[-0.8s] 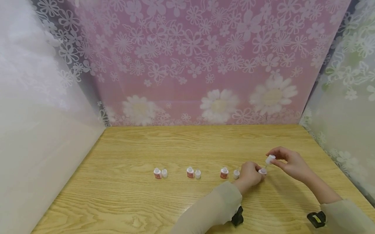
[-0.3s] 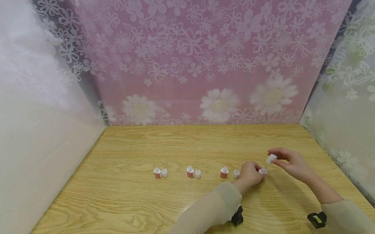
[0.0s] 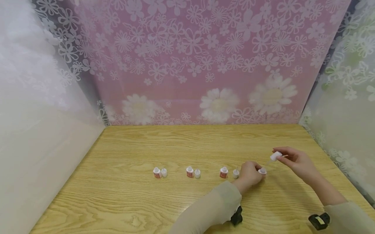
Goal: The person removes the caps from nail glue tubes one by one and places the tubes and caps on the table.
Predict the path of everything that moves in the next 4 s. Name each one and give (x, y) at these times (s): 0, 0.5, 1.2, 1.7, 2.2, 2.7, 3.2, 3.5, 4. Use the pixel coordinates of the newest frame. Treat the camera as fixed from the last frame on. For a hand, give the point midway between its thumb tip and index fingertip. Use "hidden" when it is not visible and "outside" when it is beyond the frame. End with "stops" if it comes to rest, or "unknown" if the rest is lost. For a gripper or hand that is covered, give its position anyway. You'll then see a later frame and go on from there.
white nail glue cap with brush: (275, 156) (277, 157) (276, 158) (274, 160) (278, 160) (274, 168) (270, 173) (270, 174) hidden
left hand: (268, 173) (267, 173) (268, 173) (268, 173) (267, 173) (267, 173) (267, 173) (268, 172) (273, 163)
right hand: (277, 153) (281, 157) (279, 159) (277, 161) (277, 161) (274, 168) (270, 174) (270, 174) (279, 165)

